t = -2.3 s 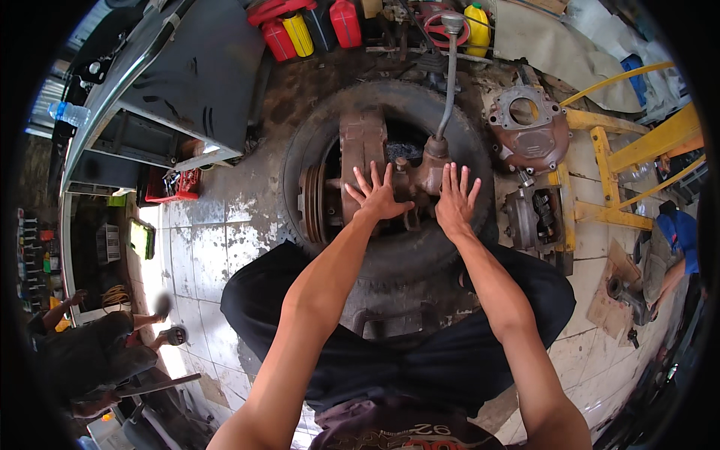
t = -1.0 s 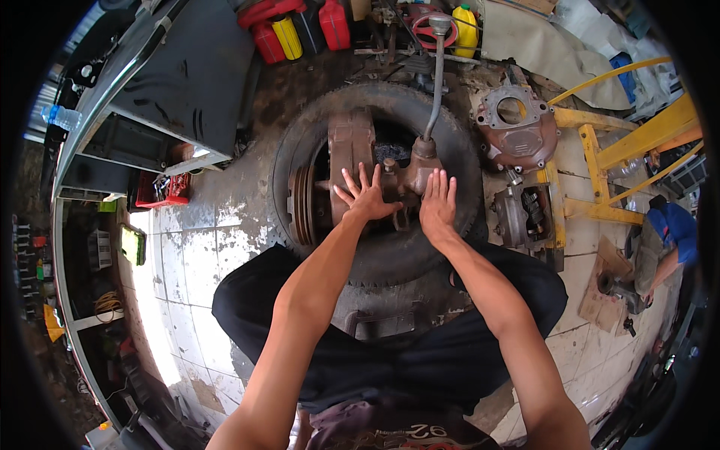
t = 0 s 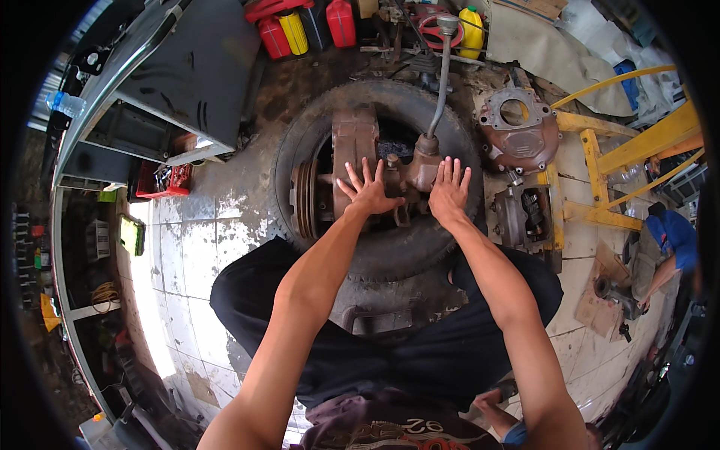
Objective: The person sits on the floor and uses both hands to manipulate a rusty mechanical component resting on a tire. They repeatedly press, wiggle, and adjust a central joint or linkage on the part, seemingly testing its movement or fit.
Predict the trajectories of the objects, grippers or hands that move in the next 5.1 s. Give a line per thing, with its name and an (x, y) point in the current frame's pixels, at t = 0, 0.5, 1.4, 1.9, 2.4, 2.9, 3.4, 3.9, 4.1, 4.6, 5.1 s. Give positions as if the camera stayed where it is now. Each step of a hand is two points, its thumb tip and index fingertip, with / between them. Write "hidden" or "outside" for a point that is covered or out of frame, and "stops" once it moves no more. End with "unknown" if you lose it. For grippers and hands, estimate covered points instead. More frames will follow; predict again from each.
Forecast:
right hand: (437, 184)/(445, 162) (434, 194)/(440, 171) (432, 192)/(439, 165) (425, 196)/(432, 170) (426, 198)/(433, 174) (428, 190)/(439, 164) (428, 193)/(439, 169) (427, 200)/(434, 174) (432, 193)/(440, 165) stops

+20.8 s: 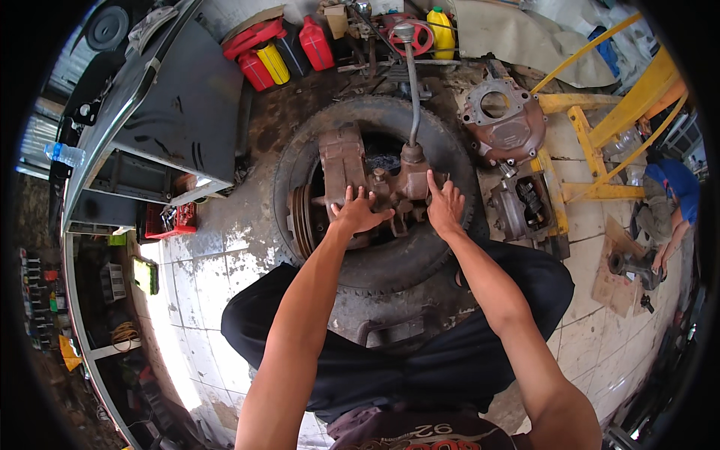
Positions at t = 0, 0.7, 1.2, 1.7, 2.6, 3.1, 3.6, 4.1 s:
right hand: (433, 198)/(426, 175) (431, 197)/(424, 174) (434, 195)/(426, 173) (412, 220)/(405, 207) (436, 220)/(437, 218) (424, 220)/(420, 210) (425, 182)/(419, 167) (433, 208)/(426, 200)

